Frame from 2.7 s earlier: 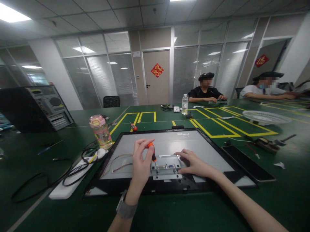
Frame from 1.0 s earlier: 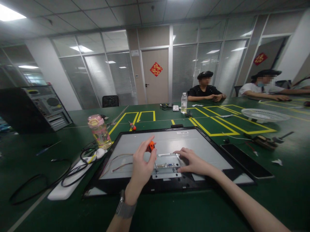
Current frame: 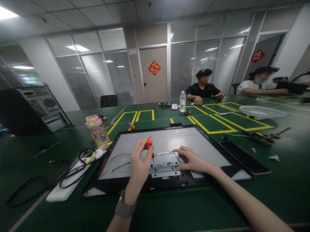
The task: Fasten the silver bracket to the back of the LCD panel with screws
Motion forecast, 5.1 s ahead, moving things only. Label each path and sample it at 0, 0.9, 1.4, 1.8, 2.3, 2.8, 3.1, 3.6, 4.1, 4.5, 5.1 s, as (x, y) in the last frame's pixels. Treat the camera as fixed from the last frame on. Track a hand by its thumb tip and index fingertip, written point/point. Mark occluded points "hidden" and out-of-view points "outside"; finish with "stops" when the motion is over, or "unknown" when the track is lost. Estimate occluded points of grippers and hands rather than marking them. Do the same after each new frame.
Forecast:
orange and black screwdriver: (152, 153) (150, 155) (149, 154) (151, 154) (150, 152) (155, 152) (159, 153) (164, 152) (170, 150) (167, 152) (167, 156)
left hand: (151, 146)/(152, 137) (149, 145)/(150, 140) (149, 145)/(149, 141) (152, 146)/(151, 140) (150, 145)/(148, 134) (154, 144)/(145, 140) (158, 146)/(150, 141) (164, 151)/(161, 143) (167, 141)/(174, 139) (163, 142)/(168, 137) (162, 147)/(166, 143)

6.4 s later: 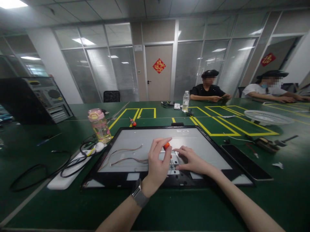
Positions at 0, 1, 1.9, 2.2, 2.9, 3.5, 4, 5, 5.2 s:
left hand: (168, 147)/(171, 140) (174, 152)/(179, 141) (174, 148)/(178, 141) (165, 141)/(170, 134) (165, 142)/(167, 135) (162, 141)/(166, 133) (165, 141)/(167, 135) stops

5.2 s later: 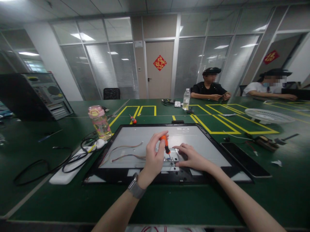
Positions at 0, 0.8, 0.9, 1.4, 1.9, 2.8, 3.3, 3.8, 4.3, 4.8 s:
left hand: (164, 140)/(169, 133) (160, 136)/(166, 133) (163, 137)/(166, 135) (161, 136)/(165, 131) (158, 136)/(165, 132) (162, 138)/(166, 134) stops

